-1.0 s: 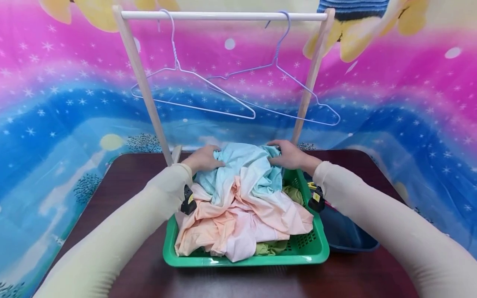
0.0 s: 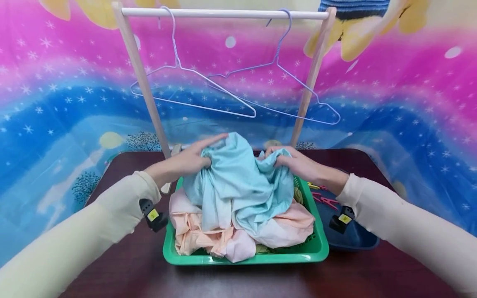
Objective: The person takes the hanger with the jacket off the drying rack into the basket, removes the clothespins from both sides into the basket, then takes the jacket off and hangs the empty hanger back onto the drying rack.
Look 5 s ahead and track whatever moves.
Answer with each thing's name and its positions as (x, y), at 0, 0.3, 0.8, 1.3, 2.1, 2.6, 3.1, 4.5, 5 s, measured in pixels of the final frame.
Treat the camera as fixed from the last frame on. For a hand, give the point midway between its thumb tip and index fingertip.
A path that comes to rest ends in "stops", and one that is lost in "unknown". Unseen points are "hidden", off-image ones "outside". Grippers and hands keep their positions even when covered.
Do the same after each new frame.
light blue and peach jacket: (240, 199) (242, 211) (242, 214) stops
left hand: (220, 148) (225, 182) (228, 215) (231, 222) (231, 221) unknown
right hand: (273, 165) (260, 189) (256, 212) (253, 218) (250, 220) stops

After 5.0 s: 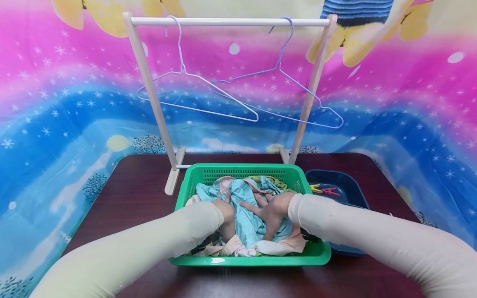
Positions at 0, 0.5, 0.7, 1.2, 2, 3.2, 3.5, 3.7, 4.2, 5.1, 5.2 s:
right hand: (250, 224) (250, 223) (250, 223) (251, 221) (254, 213) (265, 193) (272, 184) (280, 179) (299, 181) (314, 194) (314, 195)

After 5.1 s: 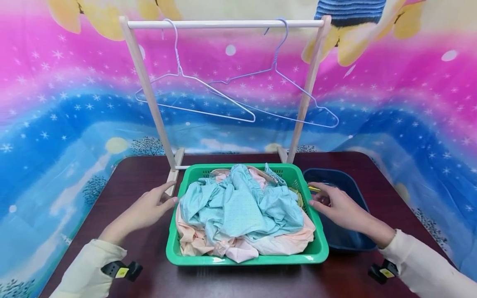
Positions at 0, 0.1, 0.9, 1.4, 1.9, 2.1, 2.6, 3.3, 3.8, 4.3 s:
light blue and peach jacket: (243, 214) (243, 214) (242, 208) (239, 202) (236, 197) (236, 193) (234, 189) (234, 183) stops
green plastic laundry basket: (245, 216) (245, 216) (243, 211) (240, 206) (238, 199) (237, 197) (236, 192) (236, 186) stops
left hand: (179, 191) (180, 193) (180, 191) (180, 186) (179, 181) (178, 179) (179, 174) (179, 169) stops
right hand: (311, 193) (311, 194) (308, 191) (304, 184) (300, 179) (299, 177) (297, 173) (296, 167) (295, 167) (310, 171)

